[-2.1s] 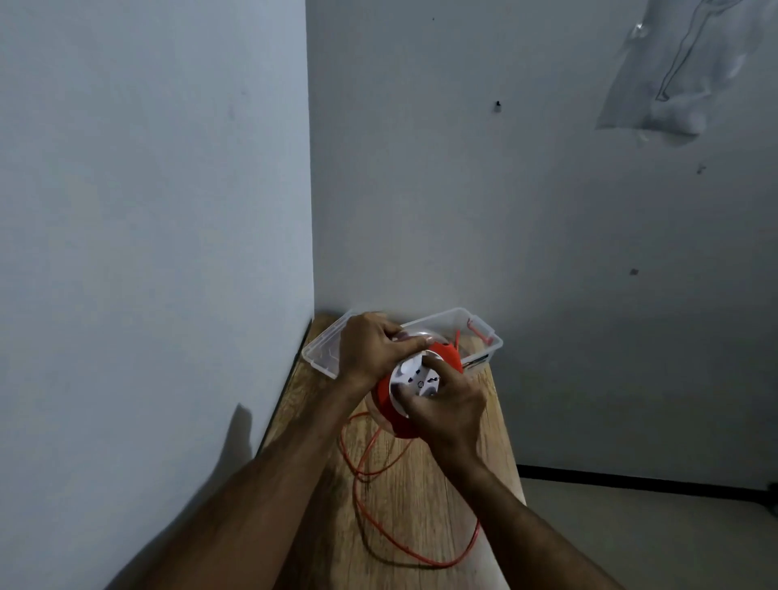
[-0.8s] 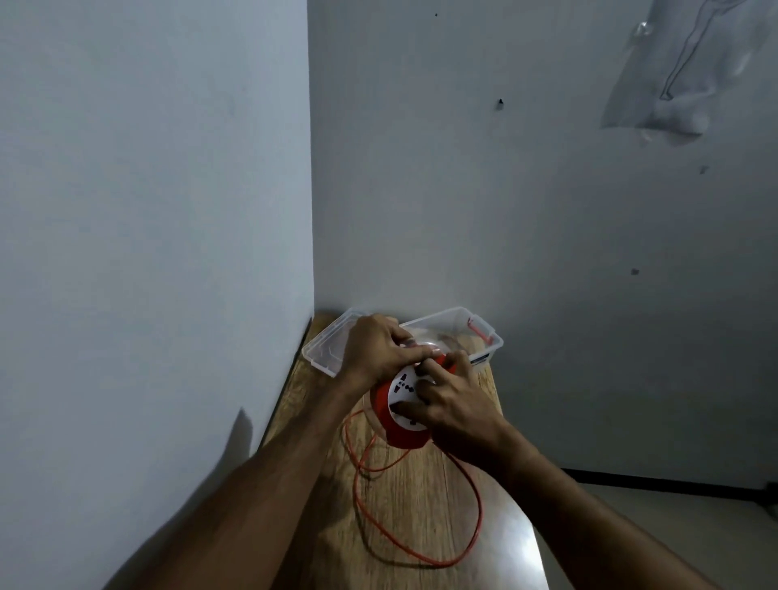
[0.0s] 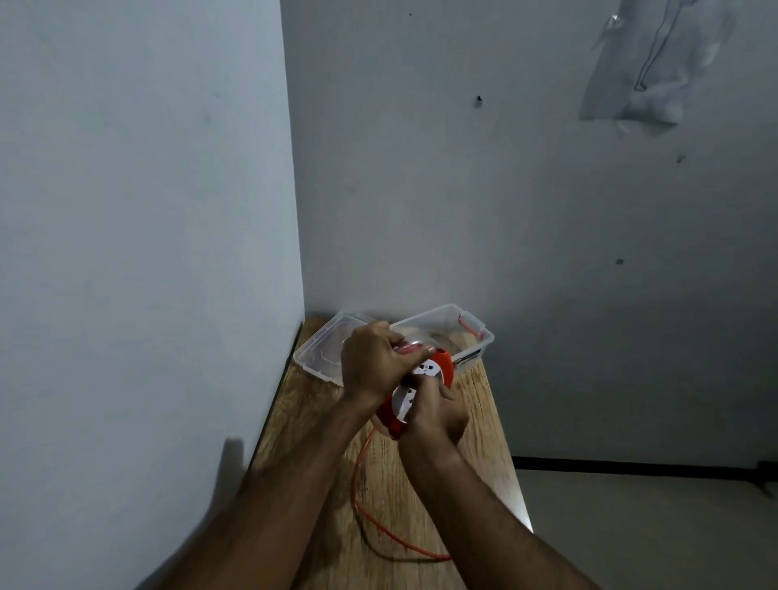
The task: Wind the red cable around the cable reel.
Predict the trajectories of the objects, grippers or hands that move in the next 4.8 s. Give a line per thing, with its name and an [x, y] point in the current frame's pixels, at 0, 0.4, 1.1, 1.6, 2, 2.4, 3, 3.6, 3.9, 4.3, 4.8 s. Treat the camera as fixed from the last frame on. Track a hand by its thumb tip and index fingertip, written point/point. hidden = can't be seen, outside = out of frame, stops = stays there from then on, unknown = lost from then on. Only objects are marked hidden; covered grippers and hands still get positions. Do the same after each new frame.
red and white cable reel: [413, 388] [403, 383] [398, 382] [405, 377] [402, 381] [388, 371] [369, 362] [355, 342] [357, 343] [364, 356] [350, 382]
left hand: [433, 341]/[408, 346] [410, 332]/[390, 341] [412, 334]/[391, 332] [416, 326]/[393, 333] [416, 333]/[395, 332] [388, 322]/[372, 326] [374, 310]/[354, 319] [358, 291]/[339, 297] [357, 291]/[338, 297] [371, 304]/[350, 311] [354, 331]/[335, 343]
right hand: [407, 375]/[419, 381] [414, 372]/[434, 353] [383, 416]/[387, 356] [384, 370]/[410, 347] [403, 349]/[408, 387] [386, 354]/[396, 376] [380, 396]/[351, 364] [338, 362]/[347, 319] [336, 331]/[371, 317] [359, 335]/[377, 360] [342, 375]/[357, 356]

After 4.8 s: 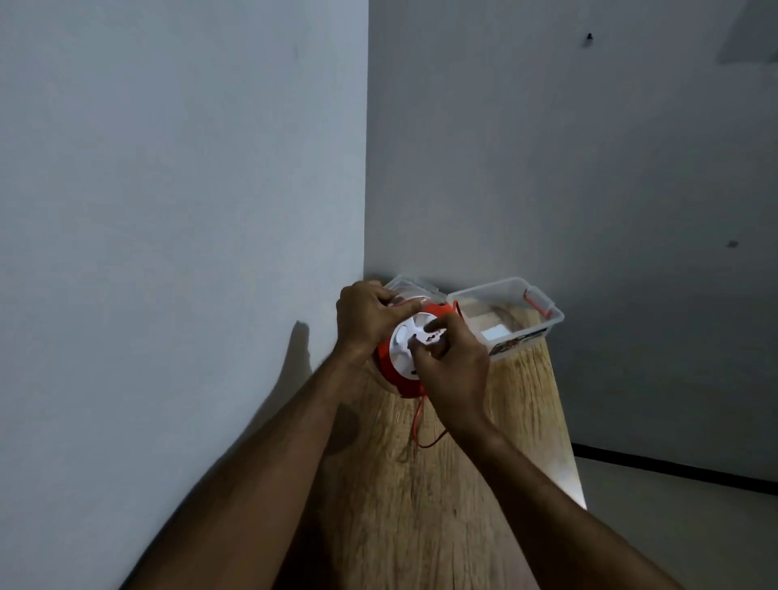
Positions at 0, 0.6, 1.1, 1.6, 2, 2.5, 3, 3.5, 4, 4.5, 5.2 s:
red and white cable reel: [416, 347] [405, 362] [405, 357] [405, 355] [400, 356] [396, 358] [391, 358] [395, 356] [397, 351] [397, 355] [392, 361]
left hand: [424, 295]/[402, 305] [418, 306]/[396, 310] [413, 302]/[392, 308] [412, 307]/[389, 305] [400, 304]/[380, 311] [405, 305]/[385, 317] [403, 304]/[381, 310] [402, 302]/[379, 312] [394, 297]/[375, 308] [405, 302]/[383, 312] [403, 305]/[379, 310]
right hand: [409, 339]/[425, 321] [408, 406]/[390, 361] [386, 367]/[401, 329] [401, 339]/[419, 350] [391, 355]/[411, 333] [417, 392]/[384, 369] [394, 400]/[376, 350] [371, 360]/[393, 326] [378, 367]/[392, 323] [407, 406]/[386, 343] [384, 390]/[380, 344]

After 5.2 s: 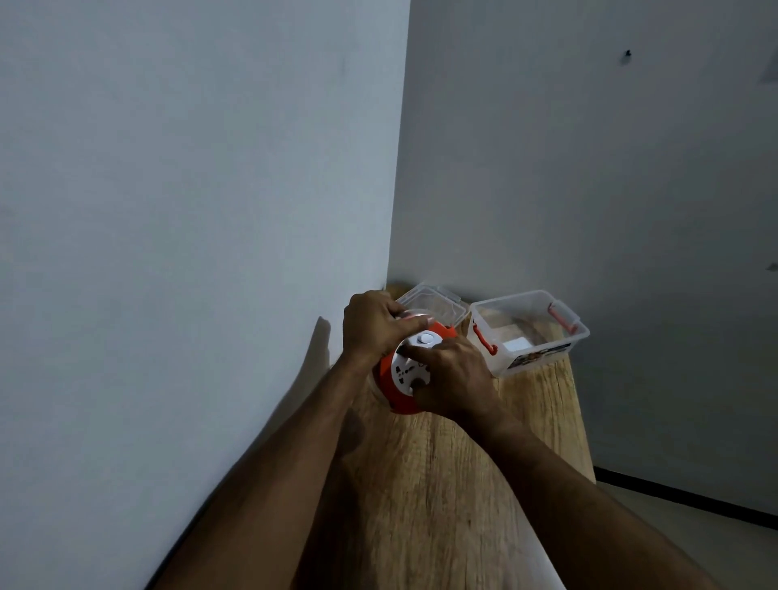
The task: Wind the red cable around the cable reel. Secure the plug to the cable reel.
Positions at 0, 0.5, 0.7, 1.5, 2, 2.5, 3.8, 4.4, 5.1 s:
red and white cable reel: [416, 364] [416, 366] [417, 369] [418, 356] [416, 360] [414, 356] [431, 344] [433, 343] [438, 341]
left hand: [429, 310]/[405, 313] [434, 318]/[407, 326] [435, 319]/[408, 329] [429, 306]/[405, 315] [425, 313]/[403, 323] [421, 307]/[397, 319] [431, 293]/[410, 304] [431, 294]/[409, 300] [421, 294]/[403, 317]
right hand: [406, 392]/[404, 347] [413, 396]/[408, 349] [408, 395]/[408, 350] [481, 347]/[472, 351] [465, 322]/[465, 320] [462, 319]/[458, 308] [403, 347]/[427, 317] [421, 321]/[453, 328] [482, 312]/[476, 306]

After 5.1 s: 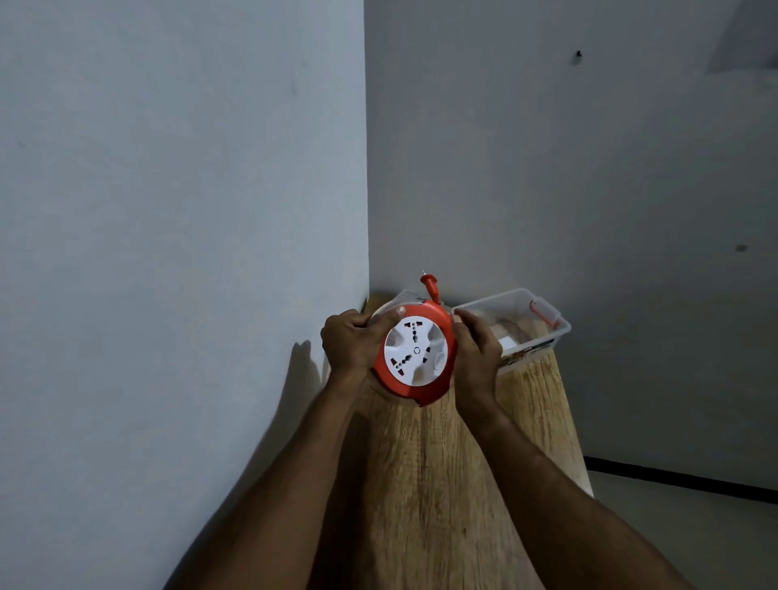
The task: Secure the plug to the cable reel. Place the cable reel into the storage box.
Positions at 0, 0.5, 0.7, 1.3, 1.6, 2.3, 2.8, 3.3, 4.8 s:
red and white cable reel: [416, 352] [385, 402] [375, 436] [364, 475] [362, 476] [356, 467] stops
clear storage box with red handles: [515, 327] [515, 327] [515, 327] [515, 327] [515, 327] [515, 327] [501, 322] [496, 323] [484, 441]
left hand: [395, 306]/[380, 330] [362, 358]/[357, 364] [348, 394]/[346, 394] [339, 438]/[338, 435] [339, 438]/[338, 434] [409, 336]/[406, 331] [458, 311]/[453, 312] [465, 318]/[446, 313] [428, 406]/[429, 404]
right hand: [456, 320]/[450, 313] [409, 373]/[409, 358] [395, 405]/[392, 393] [380, 443]/[382, 430] [378, 444]/[379, 431] [461, 343]/[468, 333] [534, 296]/[544, 293] [534, 302]/[535, 305] [552, 430]/[553, 439]

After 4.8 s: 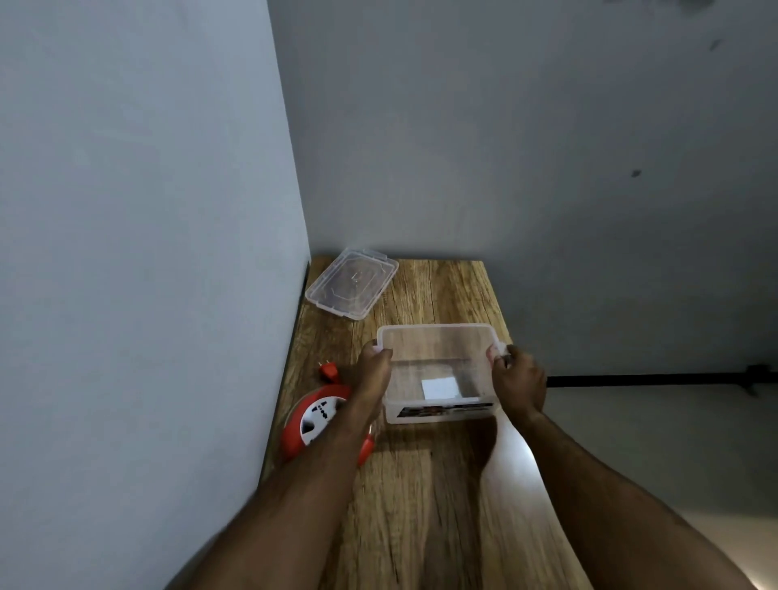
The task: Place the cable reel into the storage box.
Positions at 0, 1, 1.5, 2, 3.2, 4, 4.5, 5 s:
red and white cable reel: [322, 425] [322, 425] [324, 423] [314, 413] [439, 368] [439, 377] stops
left hand: [385, 351]/[386, 349] [314, 346]/[305, 349] [301, 414]/[275, 409] [284, 414]/[270, 406] [416, 347]/[409, 324] [421, 356]/[421, 352] [424, 369]/[416, 337] [418, 371]/[417, 335]
right hand: [497, 351]/[499, 358] [365, 349]/[365, 334] [330, 406]/[342, 387] [319, 389]/[319, 371] [457, 357]/[471, 330] [464, 352]/[486, 341] [480, 361]/[496, 341] [472, 365]/[491, 349]

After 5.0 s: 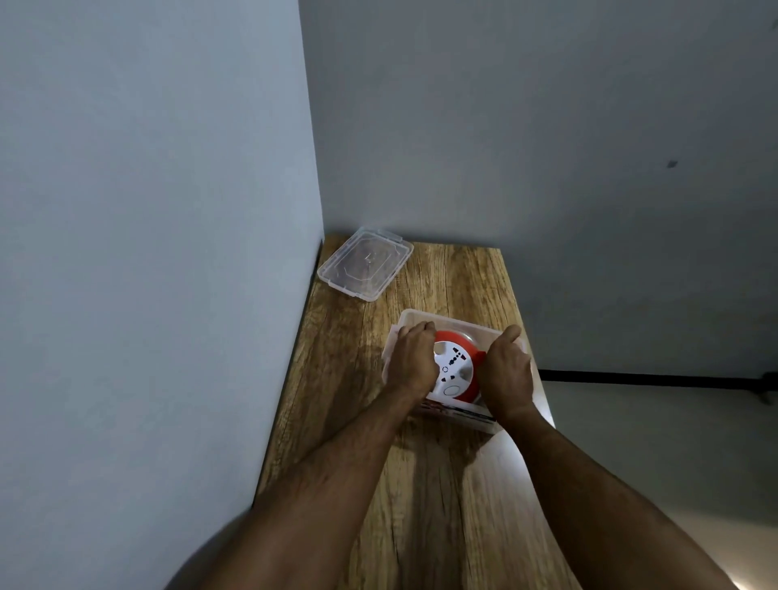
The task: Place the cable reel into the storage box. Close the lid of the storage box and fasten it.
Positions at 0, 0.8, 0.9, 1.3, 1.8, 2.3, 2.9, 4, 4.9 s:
red and white cable reel: [450, 367] [436, 367] [434, 368] [430, 362] [424, 367] stops
clear plastic lid: [365, 264] [365, 264] [365, 264] [365, 264] [365, 264] [365, 264] [362, 260] [390, 255] [440, 265]
left hand: [427, 356]/[428, 320] [420, 351]/[415, 320] [421, 349]/[412, 321] [415, 344]/[396, 317] [385, 274]/[395, 285] [340, 263]/[330, 265] [335, 270]/[315, 278] [326, 249]/[324, 248] [365, 271]/[363, 269]
right hand: [484, 355]/[504, 339] [459, 355]/[460, 363] [455, 360]/[459, 362] [441, 358]/[445, 343] [434, 301]/[443, 283] [397, 251]/[402, 235] [388, 240]/[396, 234] [442, 237]/[441, 241] [508, 258]/[500, 251]

